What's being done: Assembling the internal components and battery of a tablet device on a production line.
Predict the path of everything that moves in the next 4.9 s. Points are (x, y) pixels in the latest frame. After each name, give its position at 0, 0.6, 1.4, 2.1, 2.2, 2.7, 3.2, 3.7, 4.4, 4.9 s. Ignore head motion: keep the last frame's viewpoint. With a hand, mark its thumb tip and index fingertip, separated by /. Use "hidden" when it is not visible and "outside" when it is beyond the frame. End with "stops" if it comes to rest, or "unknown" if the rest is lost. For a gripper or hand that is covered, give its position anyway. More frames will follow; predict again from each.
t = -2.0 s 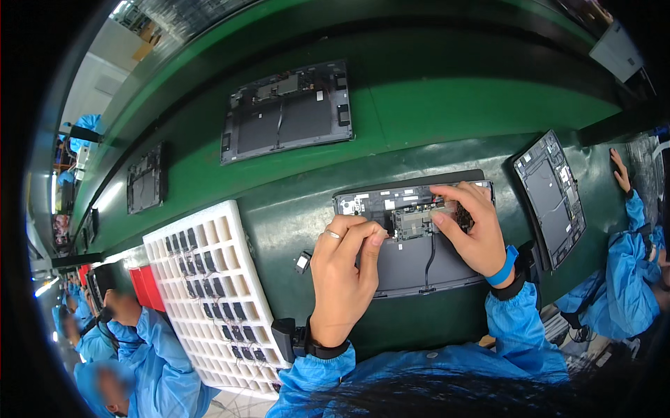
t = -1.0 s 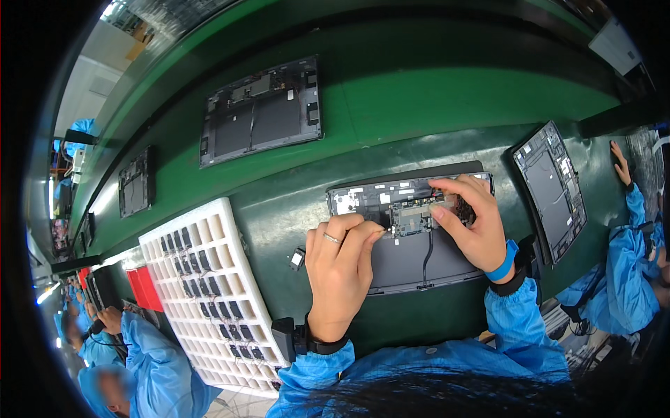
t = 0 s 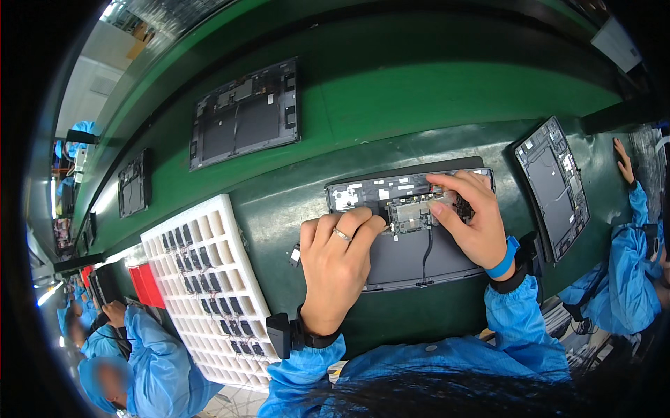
left hand: (364, 235)/(378, 220) (368, 234)/(378, 222) (381, 226)/(382, 222) (381, 224)/(383, 222) (380, 225)/(382, 223) (382, 225)/(384, 222) (397, 234)/(397, 221) (383, 223)/(378, 215) (381, 230)/(378, 212) (381, 232)/(377, 214)
right hand: (432, 208)/(431, 181) (432, 210)/(430, 181) (434, 209)/(431, 184) (434, 209)/(432, 186) (434, 210)/(430, 188) (433, 210)/(430, 189) (440, 219)/(470, 169) (459, 216)/(461, 185) (446, 216)/(449, 187) (446, 218)/(449, 192)

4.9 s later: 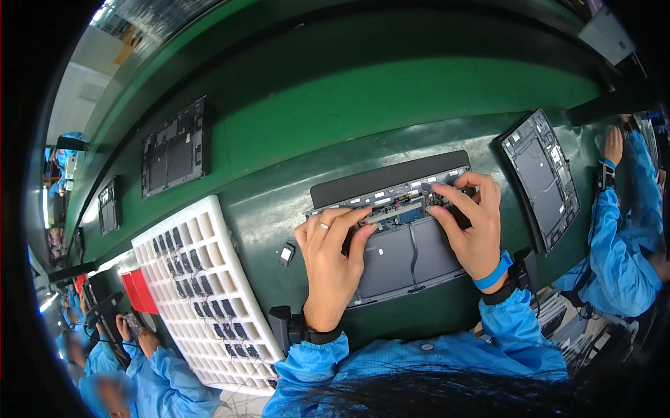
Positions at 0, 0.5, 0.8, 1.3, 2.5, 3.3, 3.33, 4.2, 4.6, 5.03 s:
dark gray tablet chassis: (396, 240) (396, 240) (396, 240) (396, 240) (396, 240) (396, 240) (396, 240) (386, 235) (308, 83) (253, 93)
dark gray tablet chassis: (540, 179) (540, 179) (540, 179) (540, 179) (540, 179) (540, 179) (540, 179) (540, 179) (532, 171) (511, 172)
tablet circuit board: (401, 212) (404, 208) (405, 212) (405, 210) (407, 190) (222, 88) stops
left hand: (370, 228)/(365, 211) (362, 236)/(385, 216) (395, 252)/(398, 214) (415, 250)/(412, 216) (425, 293)/(414, 253) (447, 313)/(452, 262) (445, 314)/(451, 261) (409, 279)/(393, 217) (332, 119)/(314, 79) (340, 237)/(314, 192)
right hand: (436, 212)/(437, 186) (437, 216)/(432, 169) (420, 202)/(419, 188) (428, 202)/(437, 150) (445, 222)/(458, 181) (431, 381)/(414, 374) (429, 391)/(411, 387) (437, 247)/(434, 207) (566, 200)/(580, 187) (539, 200)/(554, 181)

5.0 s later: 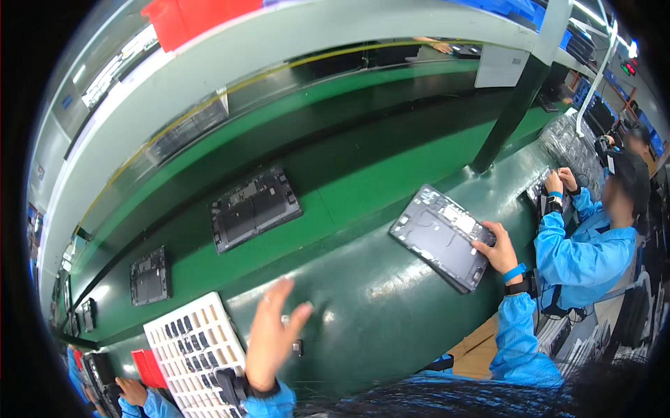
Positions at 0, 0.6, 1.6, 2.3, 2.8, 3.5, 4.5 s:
dark gray tablet chassis: (444, 236) (377, 302) (365, 292) stops
tablet circuit board: (459, 219) (459, 219) (459, 219) (459, 219) (459, 219) (459, 219) (389, 284)
small wired speaker module: hidden hidden (326, 344) hidden hidden (337, 342) (335, 310)
left hand: (306, 308)/(285, 282) (306, 343)/(292, 335) (337, 332)/(333, 329) (336, 340)/(331, 333) (330, 343)/(330, 339) (357, 329)/(352, 324) (345, 297)/(342, 294)
right hand: (472, 246)/(481, 225) (402, 280)/(389, 253) (365, 334)/(353, 328) (363, 351)/(356, 331) (363, 354)/(357, 338) (369, 317)/(366, 322) (385, 272)/(380, 260)

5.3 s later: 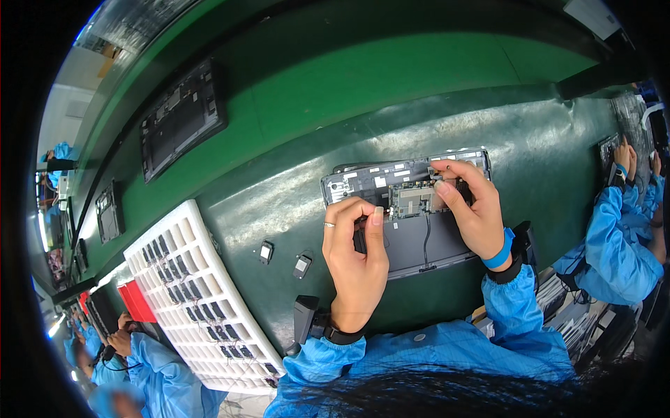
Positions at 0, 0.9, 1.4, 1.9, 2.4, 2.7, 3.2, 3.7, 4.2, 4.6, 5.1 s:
small wired speaker module: hidden (362, 237) (348, 197) stops
right hand: (438, 189)/(434, 166) (437, 189)/(435, 166) (440, 190)/(439, 173) (436, 189)/(436, 181) (443, 214)/(492, 156) (465, 193)/(476, 162) (452, 190)/(454, 166) (453, 186)/(453, 162) (451, 192)/(445, 155) (449, 195)/(441, 158) (444, 191)/(451, 153)

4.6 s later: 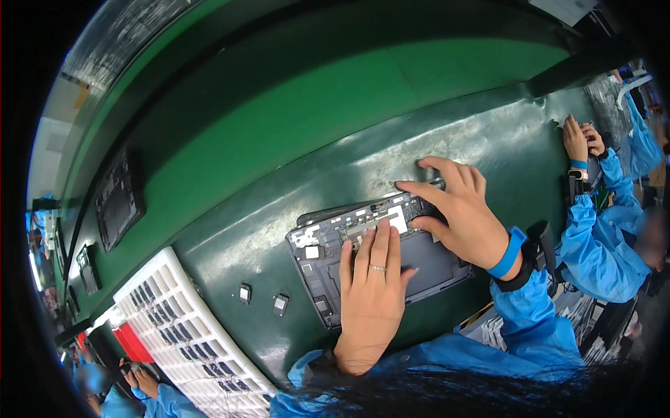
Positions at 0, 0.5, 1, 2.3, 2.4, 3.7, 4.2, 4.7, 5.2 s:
dark gray tablet chassis: (379, 256) (379, 256) (379, 256) (379, 256) (379, 256) (314, 192) (198, 144) stops
dark gray tablet chassis: hidden hidden hidden (500, 39) (500, 39) (500, 39) (500, 39) (455, 42) (439, 86)
tablet circuit board: (383, 224) (383, 232) (386, 238) (380, 255) (382, 255) (188, 121) stops
small wired speaker module: (281, 304) (281, 304) (281, 304) (281, 304) (281, 304) (281, 304) (290, 300) (300, 297) (310, 293)
left hand: (407, 272)/(394, 231) (429, 282)/(403, 229) (420, 291)/(395, 227) (405, 307)/(379, 271) (402, 308)/(375, 273) unknown
right hand: (419, 219)/(406, 184) (413, 215)/(417, 176) (436, 235)/(444, 223) (423, 230)/(442, 198) (421, 232)/(441, 198) (379, 220)/(369, 189) (345, 52)/(353, 27) (471, 41)/(496, 51) (489, 95)/(495, 82)

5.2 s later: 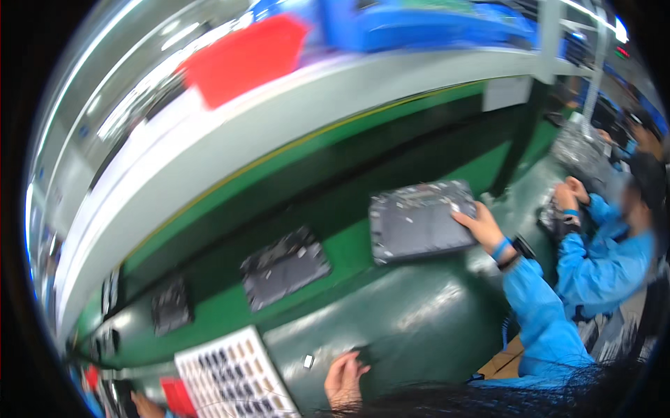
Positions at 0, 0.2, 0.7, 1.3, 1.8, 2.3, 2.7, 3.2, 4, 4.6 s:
dark gray tablet chassis: (423, 220) (416, 306) (402, 325) stops
tablet circuit board: (425, 195) (425, 195) (425, 195) (425, 195) (425, 195) (425, 195) (413, 315) (419, 316) (422, 322) (423, 323)
small wired speaker module: (359, 356) (361, 359) (367, 365) (377, 375) (380, 371) (378, 369) (368, 358) (359, 346) (368, 341) (369, 340)
left hand: (354, 363)/(353, 355) (370, 357)/(375, 352) (406, 350)/(411, 348) (399, 358)/(395, 352) (403, 354)/(398, 351) (401, 355)/(397, 351) (385, 341)/(382, 341) (369, 329)/(368, 329) (381, 326)/(380, 326) (383, 325)/(380, 324)
right hand: (453, 213)/(462, 202) (450, 295)/(456, 278) (424, 329)/(423, 313) (402, 348)/(401, 347) (412, 335)/(403, 337) (402, 346)/(404, 345) (406, 312)/(410, 301) (421, 295)/(421, 289) (416, 304)/(415, 294) (416, 303)/(416, 293)

